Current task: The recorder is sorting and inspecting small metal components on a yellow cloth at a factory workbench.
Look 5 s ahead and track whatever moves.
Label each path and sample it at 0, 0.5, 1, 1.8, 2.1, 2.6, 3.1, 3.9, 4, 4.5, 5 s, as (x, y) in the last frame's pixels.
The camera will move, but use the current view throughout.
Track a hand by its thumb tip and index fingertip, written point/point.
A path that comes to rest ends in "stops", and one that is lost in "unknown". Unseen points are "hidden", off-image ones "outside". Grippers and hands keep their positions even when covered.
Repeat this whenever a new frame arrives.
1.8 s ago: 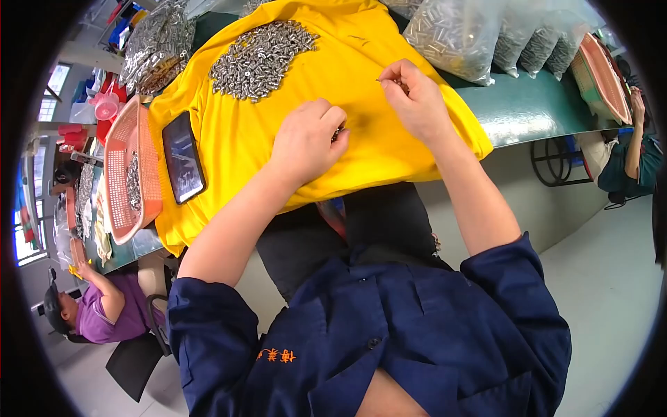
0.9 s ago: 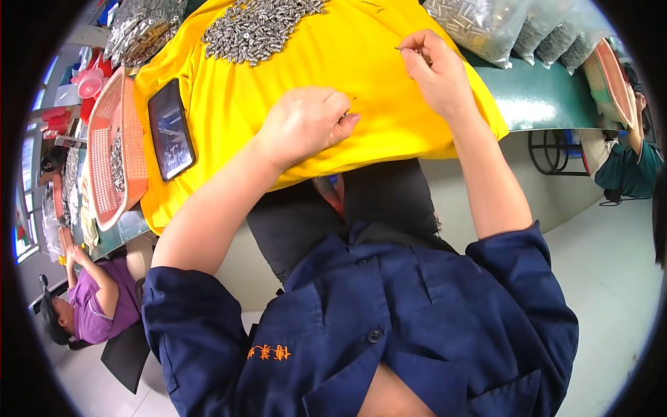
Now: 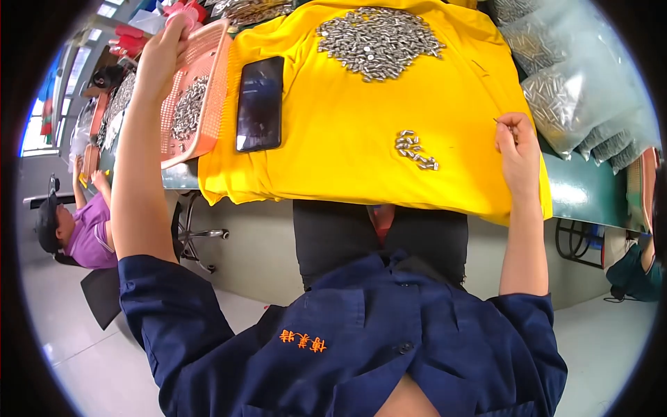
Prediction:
thin metal gauge pin: (498, 121) (497, 118) (486, 116) (486, 116) (489, 117) (486, 114) (499, 123) (487, 116) (487, 116) (487, 117) hidden
handful of small metal parts: (414, 150) (414, 150) (416, 154) (419, 161) (420, 161) (366, 96) hidden hidden hidden hidden hidden
left hand: (178, 18)/(185, 35) (191, 42)/(191, 38) (437, 157)/(419, 128) (417, 158)/(408, 149) (413, 157)/(405, 152) (379, 64)/(367, 80) (183, 79)/(182, 82) (376, 168)/(381, 163) (373, 167)/(378, 162) (190, 81)/(187, 72) (286, 20)/(287, 11)
right hand: (499, 125)/(499, 121) (498, 121)/(497, 118) (489, 121)/(488, 117) (490, 122)/(490, 118) (492, 123)/(491, 117) (489, 120)/(488, 116) (502, 127)/(501, 124) (490, 121)/(490, 116) (488, 121)/(489, 116) (490, 121)/(491, 117) (477, 28)/(477, 19)

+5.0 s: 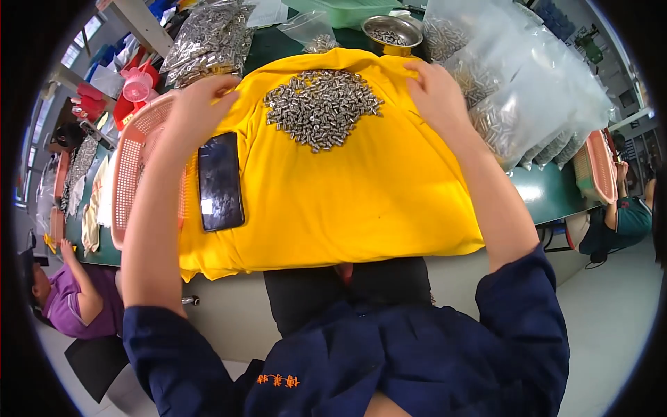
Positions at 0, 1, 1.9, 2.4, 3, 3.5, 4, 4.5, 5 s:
thin metal gauge pin: hidden hidden hidden (392, 94) (389, 105) (392, 107) (377, 128) (375, 133) (379, 122)
small metal sleeve: hidden hidden hidden hidden hidden (374, 128) (367, 131) (370, 135) (355, 123)
left hand: (235, 96)/(234, 84) (248, 77)/(241, 70) (331, 120)/(320, 93) (359, 140)/(362, 134) (356, 137)/(358, 133) (365, 132)/(372, 126) (361, 132)/(366, 123) (363, 136)/(366, 130) (351, 128)/(355, 121)
right hand: (409, 79)/(409, 68) (397, 46)/(399, 40) (355, 103)/(348, 95) (397, 96)/(394, 93) (395, 96)/(394, 99) (399, 106)/(399, 106) (388, 127)/(386, 125) (383, 133)/(383, 128) (385, 121)/(384, 122)

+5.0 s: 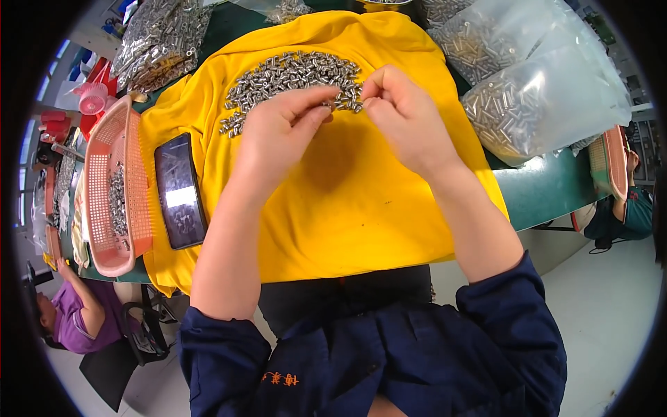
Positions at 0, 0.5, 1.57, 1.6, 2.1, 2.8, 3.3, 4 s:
thin metal gauge pin: (362, 102) (355, 109) (369, 104) (365, 108) (358, 114) (348, 121) (384, 80) (403, 59)
small metal sleeve: (330, 104) (345, 110) (334, 102) (341, 107) (350, 114) (341, 122) hidden hidden
left hand: (325, 110)/(331, 101) (330, 109)/(337, 99) (322, 106)/(325, 95) (325, 108)/(328, 97) (333, 116)/(338, 103) (332, 120)/(336, 112) outside (347, 119)/(348, 111)
right hand: (370, 101)/(369, 101) (368, 107)/(368, 104) (378, 107)/(378, 104) (375, 109)/(375, 105) (369, 118)/(369, 111) (356, 120)/(360, 111) (396, 82)/(399, 79) (410, 63)/(410, 61)

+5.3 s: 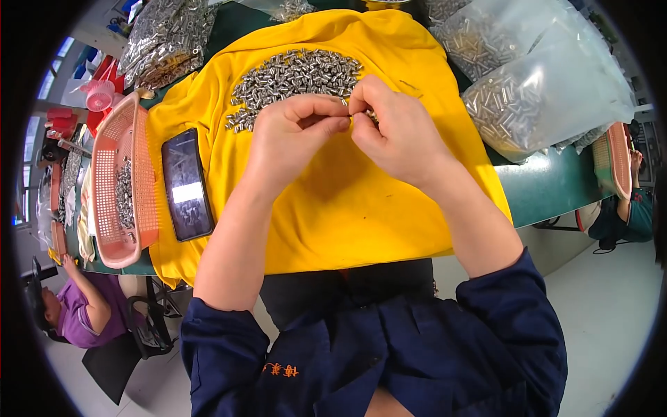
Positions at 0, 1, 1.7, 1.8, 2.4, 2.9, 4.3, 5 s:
thin metal gauge pin: (351, 116) (355, 109) (381, 75) (381, 74) (364, 102) (354, 113) (354, 108) (389, 70)
small metal sleeve: (347, 118) (348, 111) (380, 158) (383, 164) stops
small metal sleeve: hidden hidden hidden hidden (348, 112) (348, 113) (348, 110) (367, 150)
left hand: (341, 120)/(343, 112) (333, 110)/(341, 100) (359, 166)/(368, 160) (353, 147)/(361, 141) (343, 115)/(346, 105) (341, 115)/(345, 105) (333, 110)/(340, 99) (355, 146)/(364, 137)
right hand: (359, 116)/(362, 109) (364, 110)/(364, 106) (389, 74)/(386, 74) (388, 75)/(385, 74) (374, 99)/(371, 98) (364, 114)/(367, 110) (364, 110)/(363, 107) (396, 71)/(393, 71)

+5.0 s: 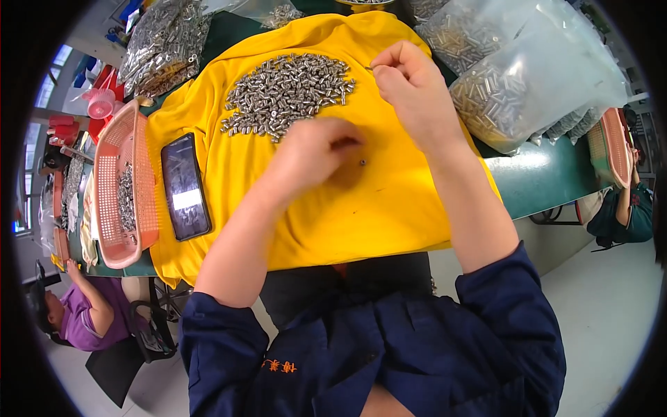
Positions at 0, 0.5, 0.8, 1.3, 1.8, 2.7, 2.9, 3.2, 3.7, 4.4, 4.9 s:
thin metal gauge pin: (370, 69) (367, 63) (356, 86) (340, 110) (345, 105) (340, 102) (340, 106) (340, 105) (340, 103) (336, 105) (375, 63)
small metal sleeve: (352, 146) (364, 168) stops
left hand: (343, 144)/(352, 135) (334, 101)/(342, 96) (334, 103)/(338, 100) (330, 114)/(334, 104) (325, 111)/(329, 103) (318, 104)/(326, 95) (322, 106)/(330, 97) (326, 106)/(331, 99) (321, 109)/(325, 96) (326, 110)/(327, 102) outside
right hand: (377, 69)/(374, 69) (377, 65)/(375, 64) (364, 85)/(364, 84) (350, 110)/(352, 105) (352, 103)/(355, 99) (346, 104)/(344, 99) (347, 106)/(346, 102) (347, 104)/(349, 100) (350, 104)/(351, 101) (343, 107)/(346, 101) (381, 68)/(384, 64)

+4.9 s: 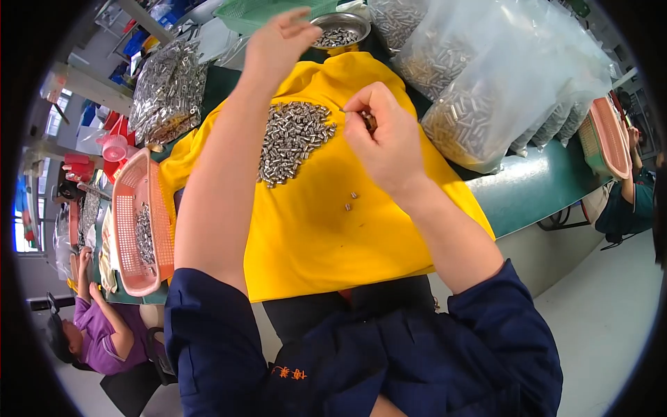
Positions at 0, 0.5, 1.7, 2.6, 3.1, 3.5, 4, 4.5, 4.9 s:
thin metal gauge pin: (344, 112) (339, 108) (341, 111) (324, 157) (321, 163) (328, 144) (319, 156) (319, 156) (341, 121)
left hand: (312, 36)/(310, 27) (319, 146)/(321, 140) (319, 164)/(323, 155) (314, 163)/(318, 153) (318, 166)/(319, 158) (306, 159)/(311, 146) (305, 159)/(311, 148) (308, 160)/(312, 151) (340, 200)/(349, 192)
right hand: (350, 115)/(352, 111) (347, 113)/(349, 109) (348, 114)/(348, 109) (333, 153)/(332, 151) (330, 159)/(330, 154) (333, 144)/(335, 140) (327, 154)/(326, 152) (326, 154)/(326, 153) (348, 120)/(348, 120)

